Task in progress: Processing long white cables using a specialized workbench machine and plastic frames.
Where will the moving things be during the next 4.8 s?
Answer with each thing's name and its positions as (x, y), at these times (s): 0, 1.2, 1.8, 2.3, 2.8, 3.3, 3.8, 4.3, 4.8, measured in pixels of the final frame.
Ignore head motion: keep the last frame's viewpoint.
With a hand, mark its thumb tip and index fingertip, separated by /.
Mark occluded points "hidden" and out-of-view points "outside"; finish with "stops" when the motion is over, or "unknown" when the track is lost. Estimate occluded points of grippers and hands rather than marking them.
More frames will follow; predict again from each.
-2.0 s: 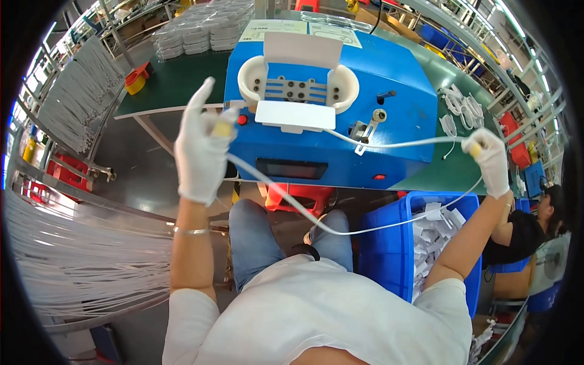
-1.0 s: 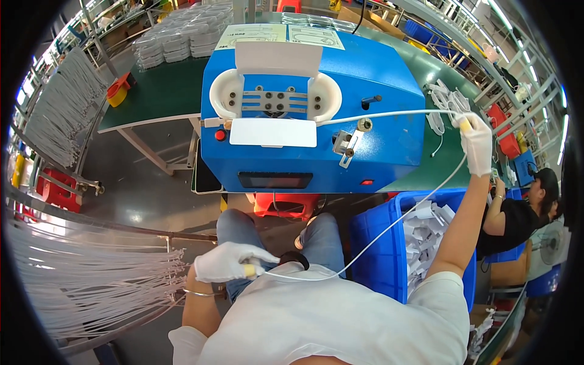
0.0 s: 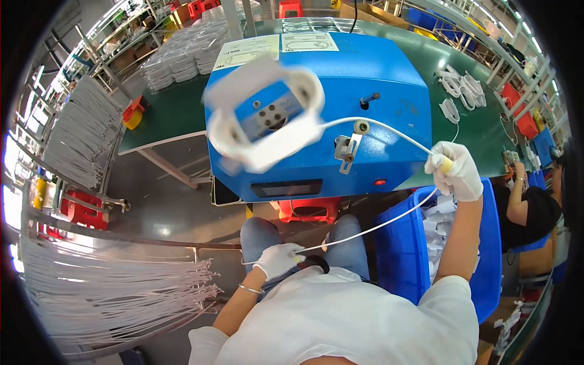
long white cable: (401, 136) (322, 110) (226, 120) (273, 77) (297, 75) (279, 79) (231, 86) (237, 102) (308, 217)
white cable holder frame with flaps: (283, 146) (283, 146) (273, 143) (281, 140) (285, 138) (290, 138) (278, 138) (288, 135) (340, 240)
left hand: (302, 257)/(301, 250) (240, 73)/(261, 67) (207, 87)/(222, 78) (236, 97)/(236, 81) (234, 89)/(238, 70) (244, 96)/(248, 64) (212, 131)/(203, 102) (272, 164)/(279, 132) (252, 269)/(245, 210)
right hand: (434, 156)/(436, 166) (377, 60)/(382, 58) (304, 70)/(281, 58) (297, 91)/(291, 82) (269, 59)/(271, 68) (289, 90)/(275, 80) (286, 86)/(286, 84) (291, 87)/(292, 83) (354, 204)/(344, 197)

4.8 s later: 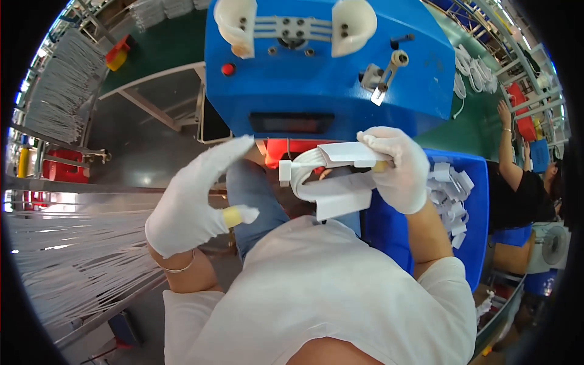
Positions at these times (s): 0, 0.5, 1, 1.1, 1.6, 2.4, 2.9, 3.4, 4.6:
long white cable: (307, 164) (341, 171) (352, 164) (345, 171) (327, 183) (322, 184) (436, 166) (483, 130) (483, 130)
white cable holder frame with flaps: (342, 192) (338, 217) (340, 221) (339, 223) (335, 224) (331, 214) (433, 179) (488, 130) (488, 130)
left hand: (253, 218)/(250, 143) (319, 191)/(324, 179) (312, 202)/(314, 204) (312, 206)/(317, 208) (318, 217)/(321, 212) (310, 229)/(311, 219) (337, 189)/(342, 165) (326, 189)/(326, 162) (288, 28)/(291, 5)
right hand: (373, 153)/(369, 141) (354, 191)/(354, 181) (341, 207)/(338, 204) (341, 212)/(337, 204) (341, 215)/(337, 213) (320, 217)/(337, 216) (378, 192)/(379, 185) (461, 183)/(463, 174) (412, 82)/(411, 71)

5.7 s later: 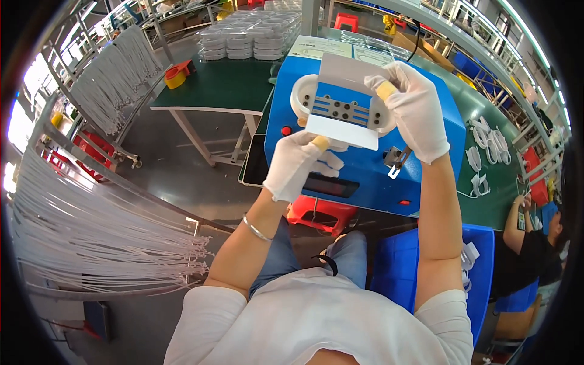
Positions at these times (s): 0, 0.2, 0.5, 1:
left hand: (323, 137)/(333, 135) (313, 143)/(321, 142) (120, 160)/(102, 160) (68, 189)/(70, 184)
right hand: (368, 79)/(371, 80) (375, 88)/(373, 77) (435, 167)/(432, 148) (398, 223)/(385, 202)

